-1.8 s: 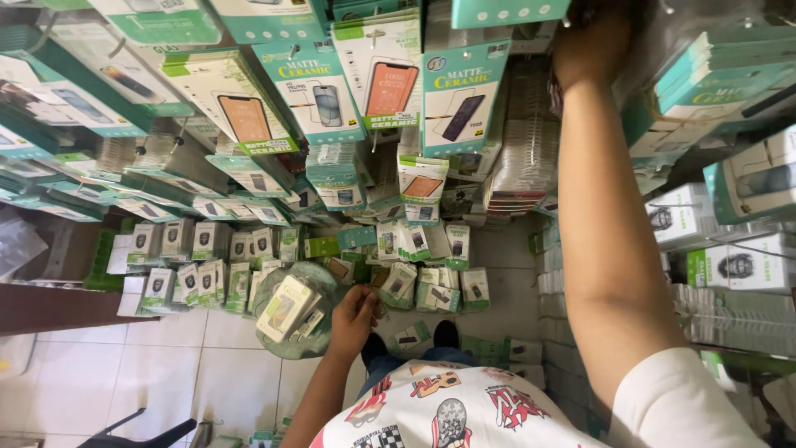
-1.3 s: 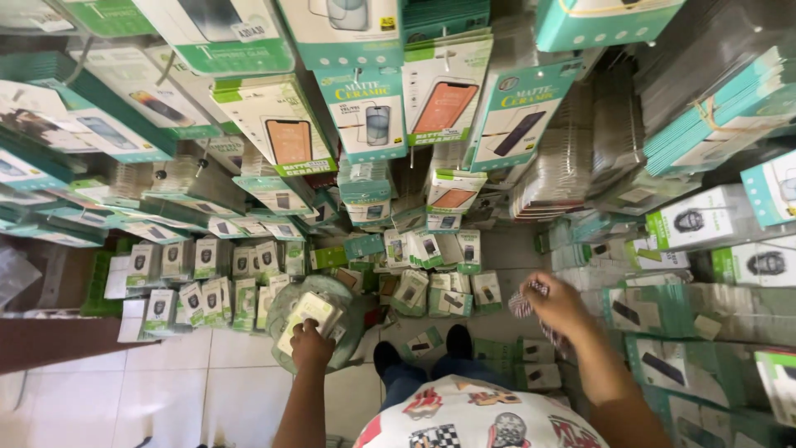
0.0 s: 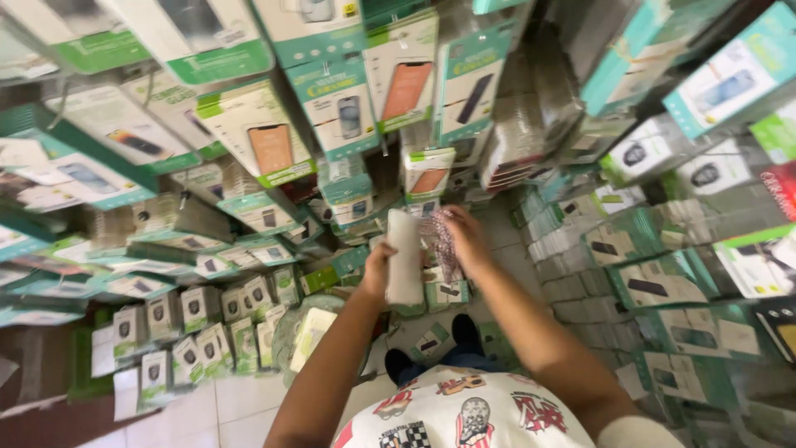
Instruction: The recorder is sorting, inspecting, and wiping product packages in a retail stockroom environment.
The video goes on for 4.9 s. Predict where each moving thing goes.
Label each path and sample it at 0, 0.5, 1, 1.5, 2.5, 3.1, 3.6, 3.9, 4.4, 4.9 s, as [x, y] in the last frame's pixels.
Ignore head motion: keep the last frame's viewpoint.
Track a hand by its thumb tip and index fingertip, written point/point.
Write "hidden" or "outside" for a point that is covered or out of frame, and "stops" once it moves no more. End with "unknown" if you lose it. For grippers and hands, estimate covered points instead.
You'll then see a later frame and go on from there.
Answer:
red and white checkered cloth: [442, 243] [464, 203] [478, 207] [470, 199] [477, 199] [477, 195] [445, 207] [521, 164] [524, 165] [582, 131]
white glass screen protector package: [403, 258] [475, 223] [494, 227] [503, 213] [495, 241] [496, 237] [455, 202] [488, 204] [498, 197] [564, 103]
left hand: [383, 245]/[394, 234] [430, 206]/[457, 209] [444, 189]/[481, 194] [459, 195]/[489, 187] [447, 190]/[484, 190] [440, 191]/[483, 210] [417, 179]/[438, 187] [476, 216]/[471, 203] [481, 194]/[469, 194] [463, 196]/[473, 203]
right hand: [440, 215]/[436, 208] [448, 207]/[442, 198] [480, 222]/[466, 207] [464, 220]/[457, 196] [472, 200]/[468, 171] [467, 210]/[453, 195] [449, 238]/[432, 230] [539, 156]/[512, 146] [538, 127]/[526, 155] [566, 93]/[568, 102]

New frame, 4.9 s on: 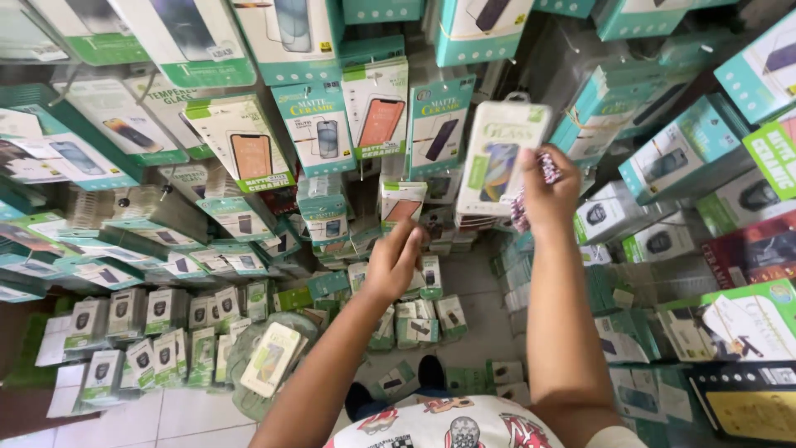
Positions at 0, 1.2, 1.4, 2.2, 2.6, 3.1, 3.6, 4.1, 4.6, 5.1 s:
red and white checkered cloth: [532, 189] [493, 153] [488, 149] [485, 311] [483, 295] [467, 207] [466, 218] [519, 190] [491, 240] [568, 245]
white glass screen protector package: [271, 358] [271, 358] [256, 354] [275, 340] [281, 329] [452, 244] [484, 202] [487, 239] [485, 206] [487, 210]
left hand: [416, 231]/[427, 240] [303, 328]/[312, 333] [283, 346]/[278, 340] [278, 362]/[254, 341] [292, 343]/[258, 305] [442, 217]/[462, 220] [469, 191]/[487, 188] [477, 199]/[500, 202] [485, 201]/[504, 188] [489, 206]/[487, 191]
right hand: [520, 153]/[523, 161] [496, 53]/[503, 50] [519, 74]/[516, 79] [489, 289]/[487, 287] [491, 273]/[482, 270] [457, 207]/[451, 189] [464, 223]/[465, 199] [492, 209]/[499, 183] [458, 248]/[485, 194] [556, 228]/[566, 209]

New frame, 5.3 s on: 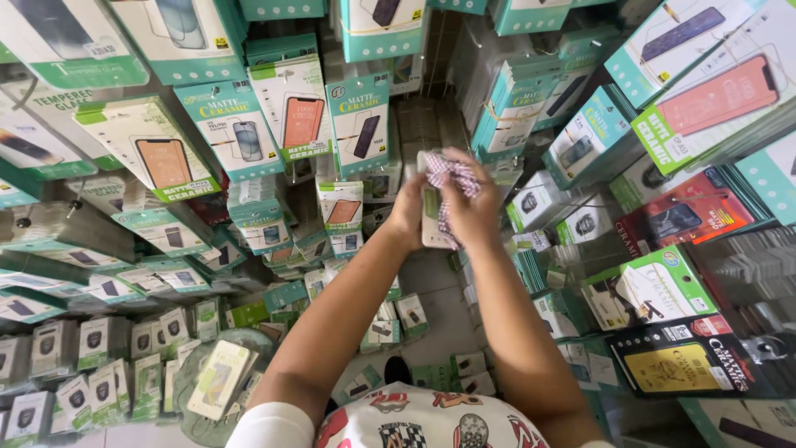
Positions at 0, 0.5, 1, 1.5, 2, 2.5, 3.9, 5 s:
red and white checkered cloth: [451, 184] [444, 180] [437, 176] [465, 153] [481, 167] [456, 172] [413, 160] [386, 279]
white glass screen protector package: [435, 205] [417, 185] [426, 160] [462, 179] [460, 184] [424, 156] hidden hidden
white glass screen protector package: [219, 378] [219, 378] [219, 378] [219, 378] [219, 378] [219, 378] [219, 378] [202, 359]
left hand: [429, 180]/[441, 183] [398, 155]/[429, 166] [423, 141]/[439, 149] [455, 200]/[458, 182] [450, 205]/[448, 186] [389, 221]/[388, 211] [258, 375]/[261, 372] [223, 373]/[186, 354]
right hand: [446, 179]/[459, 152] [434, 210]/[420, 173] [435, 193]/[422, 162] [492, 135]/[477, 140] [488, 132]/[485, 160] [434, 137]/[440, 147] [415, 124]/[431, 99] [417, 371]/[417, 377]

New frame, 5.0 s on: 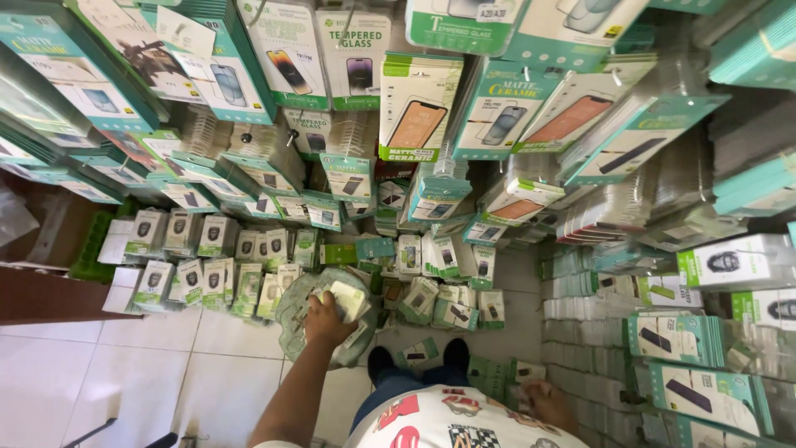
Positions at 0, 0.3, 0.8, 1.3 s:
red and white checkered cloth: [565, 301] [544, 326] [597, 235] [601, 264]
white glass screen protector package: [342, 305] [436, 283] [589, 269] [632, 267]
left hand: [355, 324]/[328, 295] [448, 275]/[456, 264] [581, 236]/[599, 252] [628, 237]/[659, 253]
right hand: [531, 388]/[525, 392] [561, 305]/[556, 306] [577, 260]/[583, 224] [611, 269]/[617, 244]

